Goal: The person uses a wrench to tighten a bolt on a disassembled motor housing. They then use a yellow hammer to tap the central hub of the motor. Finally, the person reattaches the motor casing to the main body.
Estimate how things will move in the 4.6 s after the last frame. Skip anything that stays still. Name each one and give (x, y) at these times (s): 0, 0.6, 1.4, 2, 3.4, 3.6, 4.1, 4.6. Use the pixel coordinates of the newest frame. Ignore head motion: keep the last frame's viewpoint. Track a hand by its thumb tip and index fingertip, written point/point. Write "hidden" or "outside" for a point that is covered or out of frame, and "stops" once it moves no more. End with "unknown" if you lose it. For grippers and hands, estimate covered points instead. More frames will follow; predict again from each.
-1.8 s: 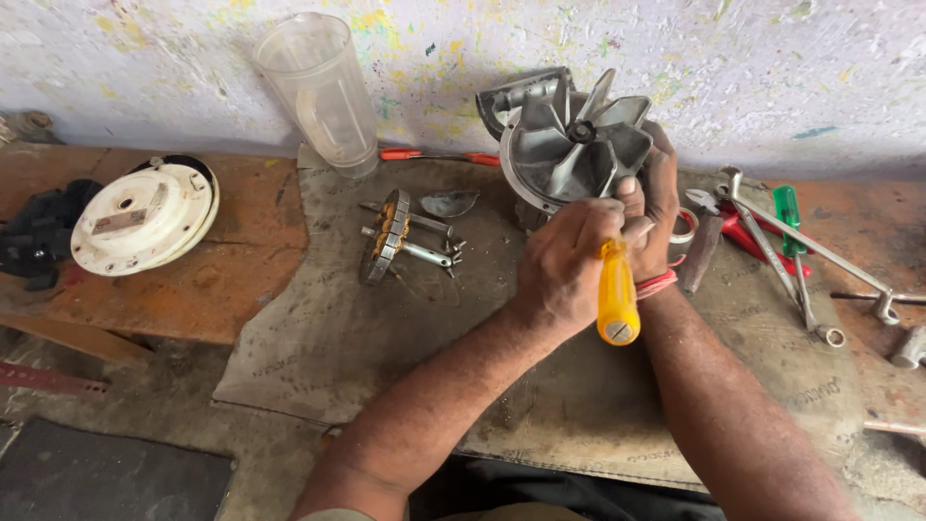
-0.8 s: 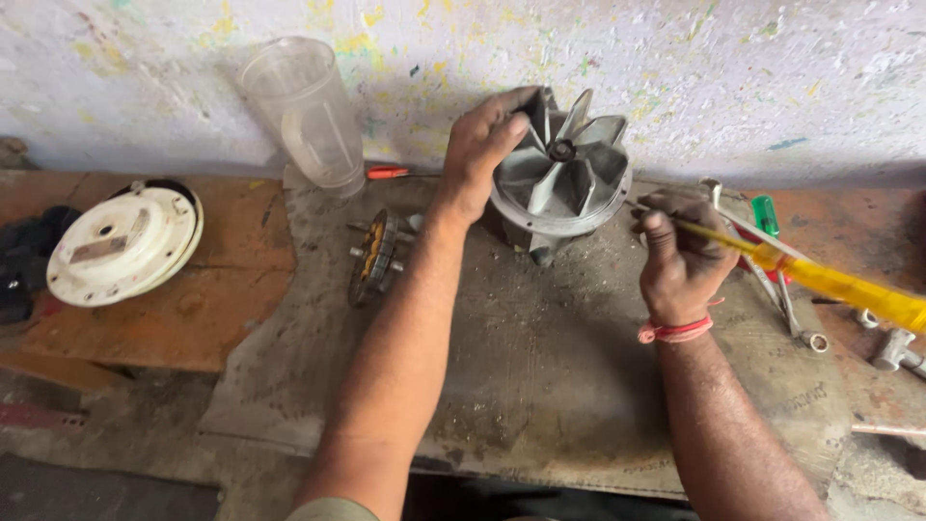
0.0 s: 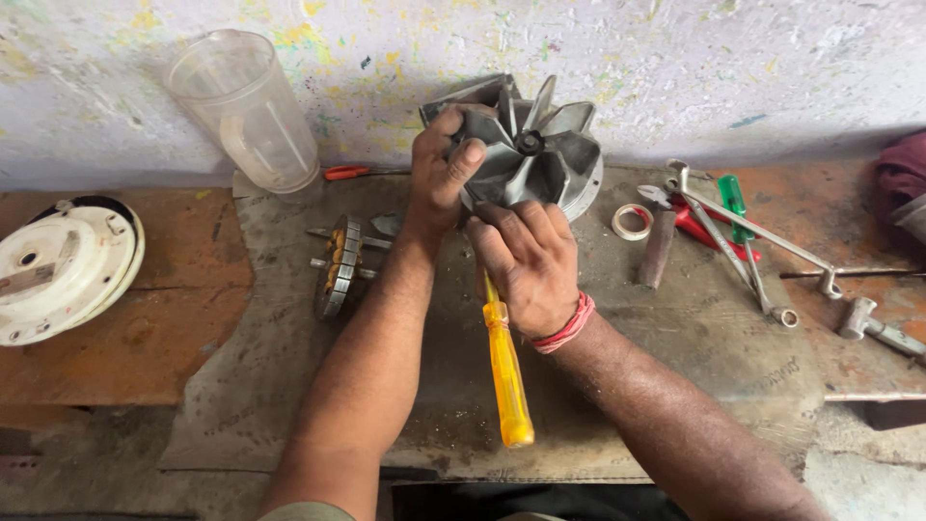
yellow-handled screwdriver: (496, 321) (515, 327) (669, 211) (624, 238) stops
blower motor body with impeller and handle: (524, 162) (522, 164) (517, 168) (511, 163) (514, 178) (480, 164) (394, 182) (454, 198)
round metal blower casing with spout: (913, 220) (913, 220) (913, 220) (913, 220) (899, 183) (758, 268) (546, 259) (568, 286)
left hand: (480, 150)/(493, 121) (476, 152)/(489, 122) (467, 147)/(486, 111) (410, 119)/(418, 103) (394, 100)/(442, 112) (311, 106)/(376, 77) (166, 137)/(250, 106) (261, 130)/(325, 152)
right hand: (482, 255)/(477, 221) (491, 247)/(487, 237) (653, 263)/(671, 240) (707, 257)/(743, 235) (856, 333)/(897, 279) (778, 371)/(784, 304) (615, 299)/(587, 270) (640, 230)/(634, 179)

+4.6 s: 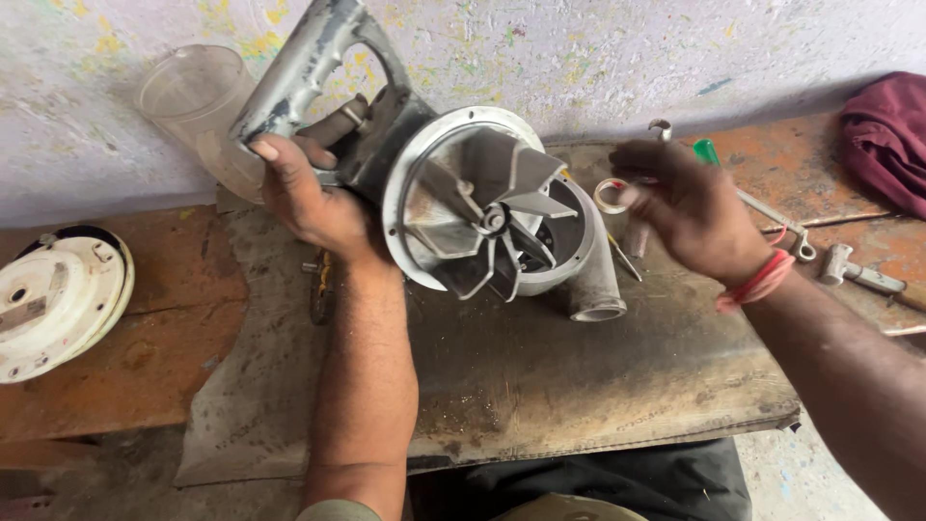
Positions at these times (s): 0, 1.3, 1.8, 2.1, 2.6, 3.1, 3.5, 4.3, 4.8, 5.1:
blower motor body with impeller and handle: (441, 188) (551, 116) (555, 150) (551, 175) (551, 188) (553, 191) (544, 190) (591, 161) (560, 162) (556, 162)
round metal blower casing with spout: (553, 249) (553, 249) (553, 249) (553, 249) (553, 249) (553, 249) (589, 250) (540, 247) (530, 244) (526, 255)
left hand: (251, 144)/(313, 159) (570, 182)/(468, 76) (510, 205)/(486, 111) (504, 224)/(492, 144) (511, 240)/(507, 166) (491, 254)/(459, 159) (567, 192)/(490, 63) (634, 151)/(560, 77) (524, 216)/(485, 87) (541, 235)/(505, 116)
right hand: (623, 201)/(613, 154) (581, 183)/(596, 146) (578, 214)/(590, 122) (574, 238)/(583, 143) (570, 240)/(575, 153) (602, 251)/(611, 177) (562, 310)/(599, 210) (595, 238)/(604, 201) (608, 168)/(608, 134) (615, 156)/(613, 148)

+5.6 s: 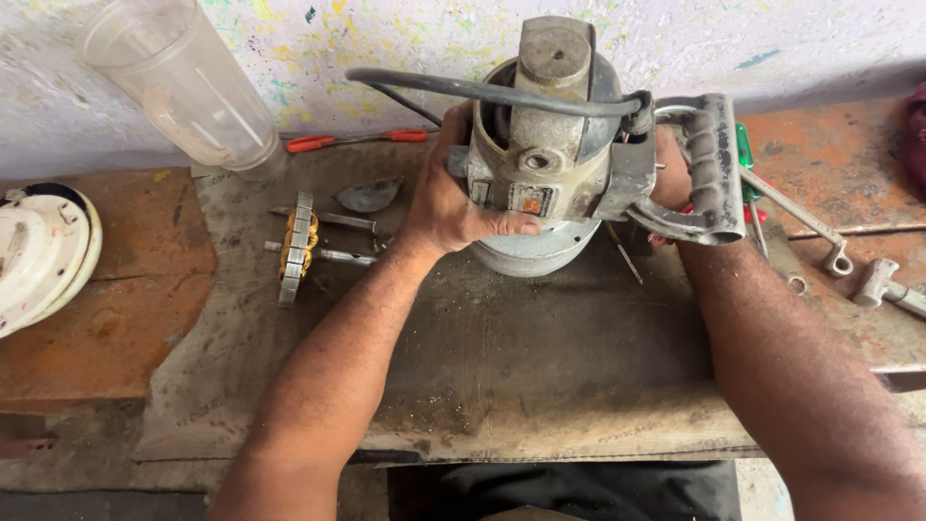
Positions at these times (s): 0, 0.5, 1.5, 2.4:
left hand: (532, 236)/(497, 105) (506, 234)/(494, 100) stops
right hand: (620, 147)/(618, 131) (643, 150)/(655, 119) (697, 117)/(688, 91) (634, 156)/(636, 121)

